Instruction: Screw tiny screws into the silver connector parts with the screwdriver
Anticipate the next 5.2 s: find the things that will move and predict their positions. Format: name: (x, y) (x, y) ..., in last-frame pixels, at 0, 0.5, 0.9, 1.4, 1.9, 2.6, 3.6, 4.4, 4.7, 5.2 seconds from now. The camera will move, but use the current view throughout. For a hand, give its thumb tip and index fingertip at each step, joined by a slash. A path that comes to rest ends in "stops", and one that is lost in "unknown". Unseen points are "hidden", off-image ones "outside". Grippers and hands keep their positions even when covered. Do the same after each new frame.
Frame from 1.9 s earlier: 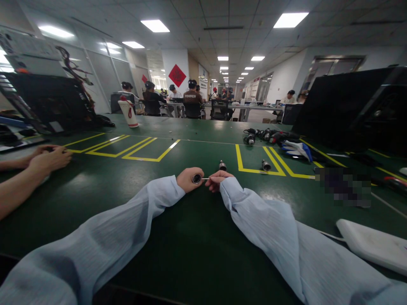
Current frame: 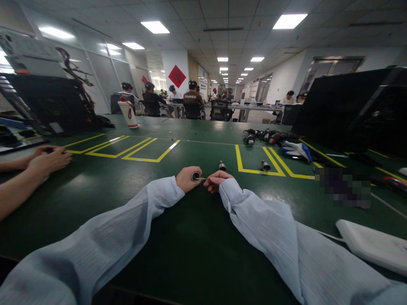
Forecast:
purple-handled screwdriver: (209, 180) (208, 180) (209, 181) (209, 180) (210, 181) (209, 177) (208, 177) (210, 177) (216, 174) (214, 180)
silver connector part: (196, 176) (197, 178) (198, 180) (196, 178) (198, 180) (195, 177) (195, 177) (194, 176) (196, 176) (204, 180)
left hand: (203, 179)/(199, 179) (204, 181)/(201, 181) (203, 183)/(202, 182) (204, 180)/(200, 181) (204, 183)/(202, 182) (204, 179)/(200, 179) (203, 180)/(200, 180) (207, 180)/(199, 179) (208, 181)/(199, 179) (206, 190)/(208, 178)
right hand: (208, 179)/(210, 179) (209, 180)/(210, 181) (208, 182)/(210, 183) (210, 179)/(211, 180) (210, 181)/(211, 182) (210, 178)/(211, 178) (207, 178)/(209, 179) (214, 174)/(215, 176) (221, 168)/(221, 174) (202, 187)/(209, 180)

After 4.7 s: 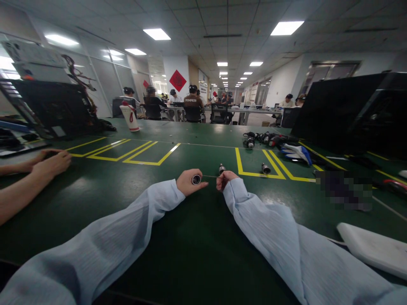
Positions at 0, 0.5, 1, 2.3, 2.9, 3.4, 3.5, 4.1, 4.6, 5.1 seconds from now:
purple-handled screwdriver: (217, 177) (214, 184) (219, 181) (249, 166) (232, 179) (223, 192) (223, 192) (243, 195) (251, 204) (246, 207)
silver connector part: (196, 180) (205, 184) (211, 180) (246, 168) (240, 166) stops
silver connector part: (222, 169) (222, 169) (222, 169) (222, 169) (215, 186) (213, 196) (215, 196) (220, 200) (215, 195) (216, 197)
left hand: (208, 184)/(200, 182) (207, 193)/(209, 181) (207, 186)/(209, 166) (220, 176)/(221, 162) (216, 200)/(222, 198) (217, 225)/(222, 224) (217, 224)/(221, 224) (218, 214)/(227, 213) (214, 200)/(217, 191) (216, 202)/(219, 193)
right hand: (221, 171)/(222, 177) (203, 191)/(209, 183) (211, 184)/(214, 183) (248, 164)/(248, 162) (224, 180)/(225, 177) (213, 192)/(215, 192) (213, 192)/(215, 192) (232, 189)/(230, 190) (243, 189)/(240, 210) (235, 195)/(235, 216)

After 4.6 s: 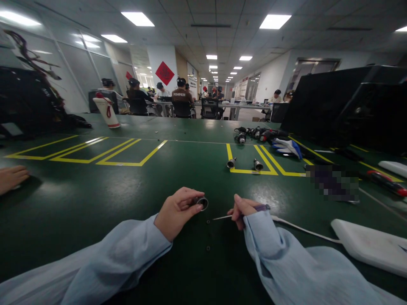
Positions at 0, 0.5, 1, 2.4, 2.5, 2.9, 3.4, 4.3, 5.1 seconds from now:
purple-handled screwdriver: (245, 212) (239, 215) (240, 213) (238, 228) (239, 228) (231, 221) (224, 217) (231, 225) (223, 236)
silver connector part: (202, 203) (203, 206) (213, 214) (203, 208) (202, 207) (198, 204) (200, 204) (194, 203) (195, 207)
left hand: (201, 208)/(205, 196) (204, 210)/(207, 198) (213, 215)/(213, 201) (206, 209)/(204, 193) (206, 209)/(204, 193) (203, 205)/(199, 191) (204, 206)/(200, 191) (198, 203)/(196, 190) (201, 206)/(198, 195)
right hand: (235, 194)/(232, 218) (226, 202)/(227, 226) (222, 201)/(223, 224) (220, 217)/(220, 234) (219, 218)/(219, 236) (215, 211)/(210, 227) (207, 210)/(204, 228) (218, 217)/(210, 229) (208, 229)/(202, 234)

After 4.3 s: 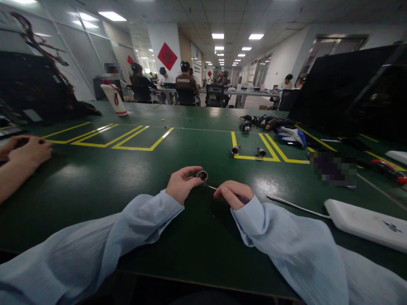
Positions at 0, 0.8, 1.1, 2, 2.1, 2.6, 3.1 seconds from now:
purple-handled screwdriver: (232, 195) (226, 202) (223, 204) (243, 185) (244, 184) (239, 190) (240, 195)
right hand: (221, 188)/(215, 198) (213, 196)/(208, 201) (212, 198)/(208, 202) (227, 176)/(233, 200) (226, 176)/(232, 200) (221, 181)/(229, 206) (225, 181)/(226, 203)

